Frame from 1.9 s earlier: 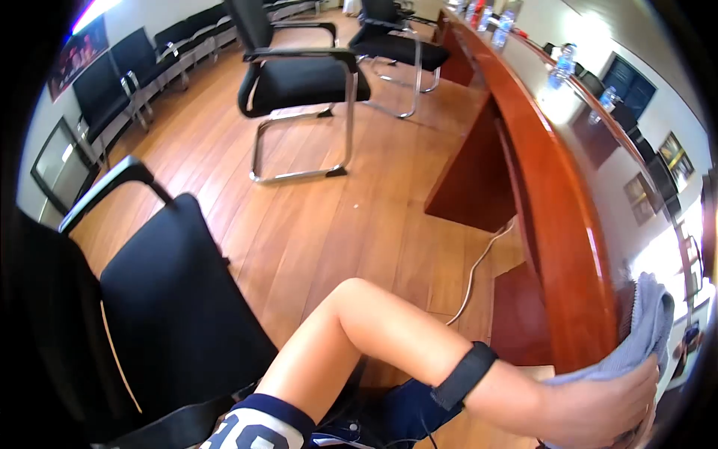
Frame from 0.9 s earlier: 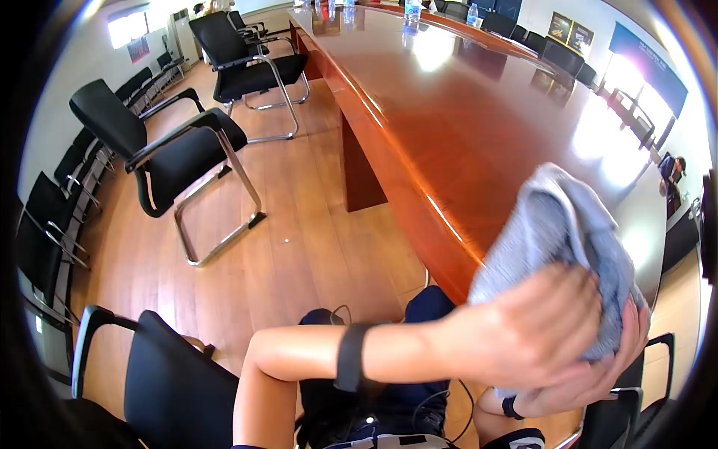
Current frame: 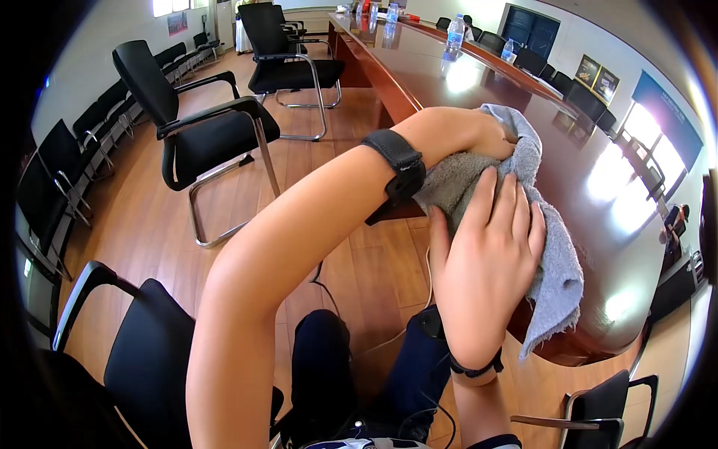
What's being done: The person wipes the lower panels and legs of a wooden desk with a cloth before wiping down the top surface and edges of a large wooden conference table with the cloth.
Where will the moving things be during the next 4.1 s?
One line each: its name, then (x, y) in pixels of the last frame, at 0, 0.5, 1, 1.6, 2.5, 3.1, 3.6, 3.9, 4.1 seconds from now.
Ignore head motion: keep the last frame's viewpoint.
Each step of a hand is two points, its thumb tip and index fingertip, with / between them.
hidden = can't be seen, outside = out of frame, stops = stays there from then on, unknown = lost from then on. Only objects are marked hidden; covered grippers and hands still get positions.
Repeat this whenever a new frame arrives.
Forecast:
gray cleaning cloth: (510, 202) (491, 178) (459, 166) (531, 269) (543, 246) (543, 345) (553, 315) (565, 280) (576, 245)
left hand: (499, 145)/(499, 146) (446, 136)/(431, 130) (412, 159)/(404, 146) (503, 254)/(525, 191) (517, 213)/(511, 196) (527, 273)/(534, 255) (490, 312)/(486, 298) (511, 247)/(492, 222) (537, 203)/(522, 181)
right hand: (442, 215)/(495, 175) (448, 208)/(475, 165) (449, 201)/(459, 161) (535, 325)/(588, 283) (569, 360)/(572, 279) (596, 397)/(593, 376) (599, 330)/(588, 311) (603, 319)/(586, 283) (607, 286)/(592, 249)

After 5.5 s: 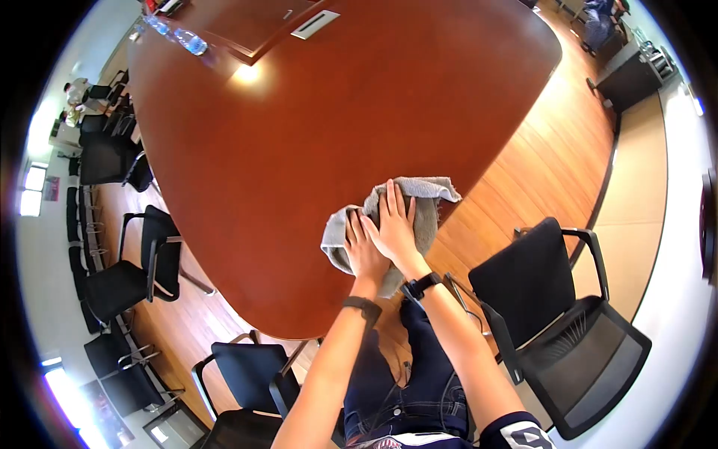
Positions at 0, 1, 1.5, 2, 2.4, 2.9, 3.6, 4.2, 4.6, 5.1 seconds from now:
gray cleaning cloth: (384, 224) (337, 105) (343, 105) (330, 91) (333, 84) (321, 83) (269, 235) (297, 259) (320, 253) (487, 100)
left hand: (387, 237)/(360, 213) (338, 105)/(313, 99) (336, 101)/(316, 95) (326, 92)/(308, 90) (330, 86)/(316, 87) (329, 82)/(312, 83) (261, 243)/(243, 249) (298, 273)/(270, 278) (320, 276)/(294, 275) (488, 101)/(466, 86)
right hand: (365, 218)/(386, 192) (326, 100)/(329, 83) (330, 97)/(338, 79) (319, 89)/(318, 71) (325, 80)/(320, 64) (322, 78)/(308, 74) (249, 241)/(237, 208) (290, 267)/(270, 246) (317, 262)/(300, 243) (483, 90)/(480, 71)

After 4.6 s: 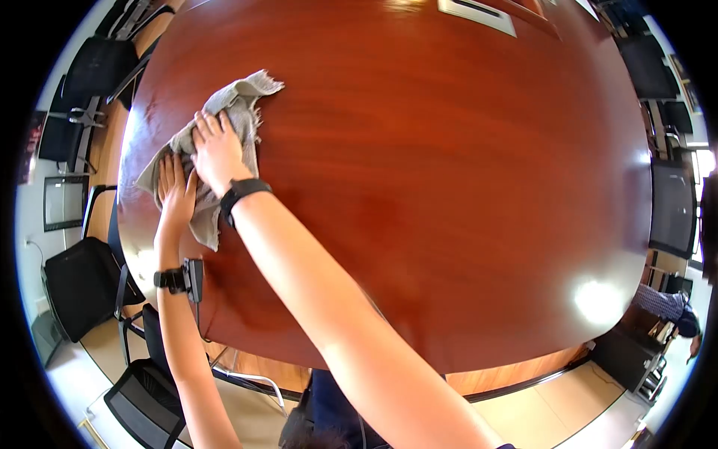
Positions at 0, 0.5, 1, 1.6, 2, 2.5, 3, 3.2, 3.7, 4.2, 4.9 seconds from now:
gray cleaning cloth: (210, 152) (540, 161) (528, 314) (305, 147) (147, 196) (190, 279) (316, 308) (400, 346) (476, 351) (295, 342) (190, 284)
left hand: (194, 175)/(175, 154) (541, 162)/(530, 119) (515, 338)/(530, 315) (304, 189)/(291, 148) (149, 220)/(136, 203) (213, 328)/(186, 309) (325, 374)/(295, 345) (372, 389)/(372, 362) (447, 378)/(477, 366) (262, 365)/(270, 349) (197, 342)/(184, 320)
right hand: (192, 156)/(195, 124) (545, 146)/(562, 127) (537, 319)/(563, 308) (301, 132)/(306, 85) (136, 192)/(134, 156) (183, 299)/(163, 278) (294, 347)/(274, 309) (382, 367)/(389, 339) (495, 363)/(518, 357) (278, 349)/(294, 331) (165, 310)/(161, 285)

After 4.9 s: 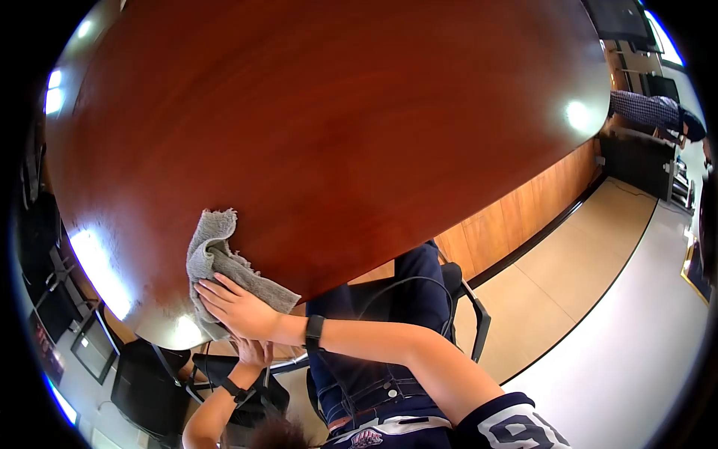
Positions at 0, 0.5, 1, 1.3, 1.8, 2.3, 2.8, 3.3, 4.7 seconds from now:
gray cleaning cloth: (228, 278) (293, 210) (474, 130) (469, 131) (179, 257) (128, 222) outside outside (390, 21)
left hand: (267, 338)/(243, 323) (306, 299)/(301, 275) (472, 192)/(487, 147) (442, 193)/(461, 151) (200, 324)/(186, 297) (164, 275)/(136, 253) (184, 10)/(162, 6) outside (346, 84)/(352, 40)
right hand: (221, 319)/(202, 295) (284, 272)/(254, 237) (504, 121)/(518, 94) (486, 127)/(503, 95) (190, 290)/(170, 248) (136, 240)/(110, 208) (156, 1)/outside unknown

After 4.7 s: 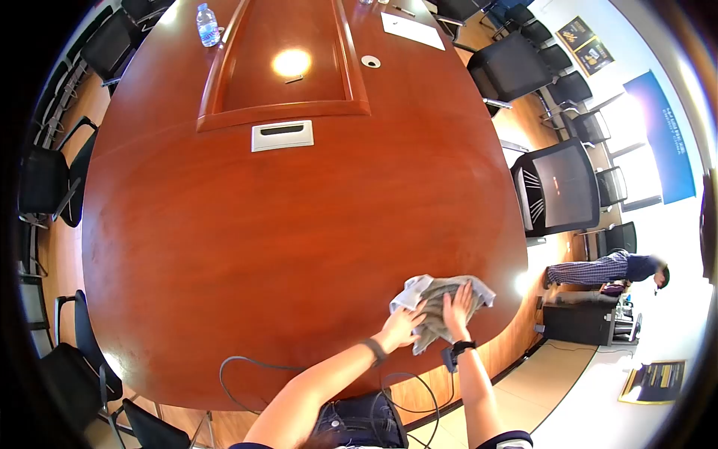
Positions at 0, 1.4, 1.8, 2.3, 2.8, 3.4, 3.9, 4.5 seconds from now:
gray cleaning cloth: (441, 303) (282, 290) (440, 189) (486, 273) (391, 333) (327, 360) (449, 324) (515, 302)
left hand: (416, 338)/(424, 315) (333, 336)/(307, 314) (432, 246)/(435, 221) (471, 326)/(479, 301) (374, 390)/(381, 370) (356, 411)/(340, 388) (460, 378)/(455, 353) (496, 345)/(508, 331)
right hand: (446, 295)/(464, 283) (267, 319)/(252, 299) (422, 188)/(430, 170) (474, 272)/(484, 257) (373, 343)/(382, 318) (318, 381)/(304, 367) (442, 344)/(433, 334) (507, 313)/(510, 296)

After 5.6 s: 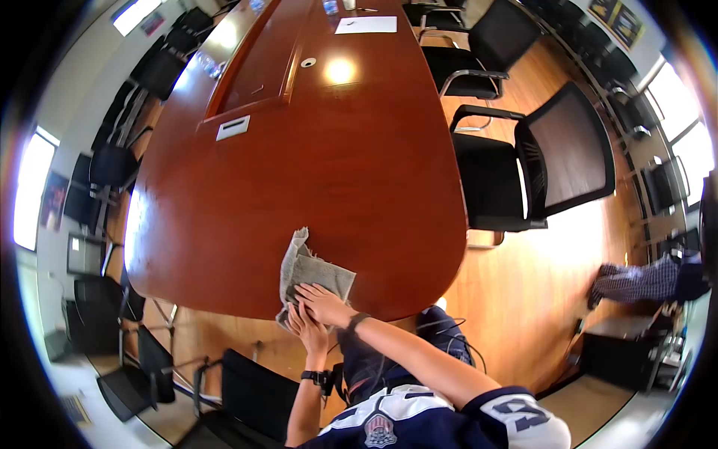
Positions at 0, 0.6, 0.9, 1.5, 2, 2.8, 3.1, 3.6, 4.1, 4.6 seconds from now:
gray cleaning cloth: (312, 281) (421, 254) (434, 232) (432, 191) (427, 149) (419, 99) (415, 88) (416, 114) (399, 235) (334, 294)
left hand: (316, 314)/(301, 302) (426, 290)/(411, 268) (440, 267)/(424, 244) (444, 233)/(433, 201) (438, 175)/(432, 148) (421, 105)/(420, 94) (420, 93)/(416, 82) (433, 129)/(419, 115) (429, 268)/(414, 253) (367, 326)/(347, 314)
right hand: (309, 311)/(299, 294) (423, 280)/(413, 259) (437, 254)/(427, 233) (436, 203)/(430, 182) (430, 153)/(431, 134) (418, 99)/(421, 85) (414, 88)/(414, 74) (418, 118)/(410, 100) (411, 243)/(391, 223) (344, 301)/(324, 283)

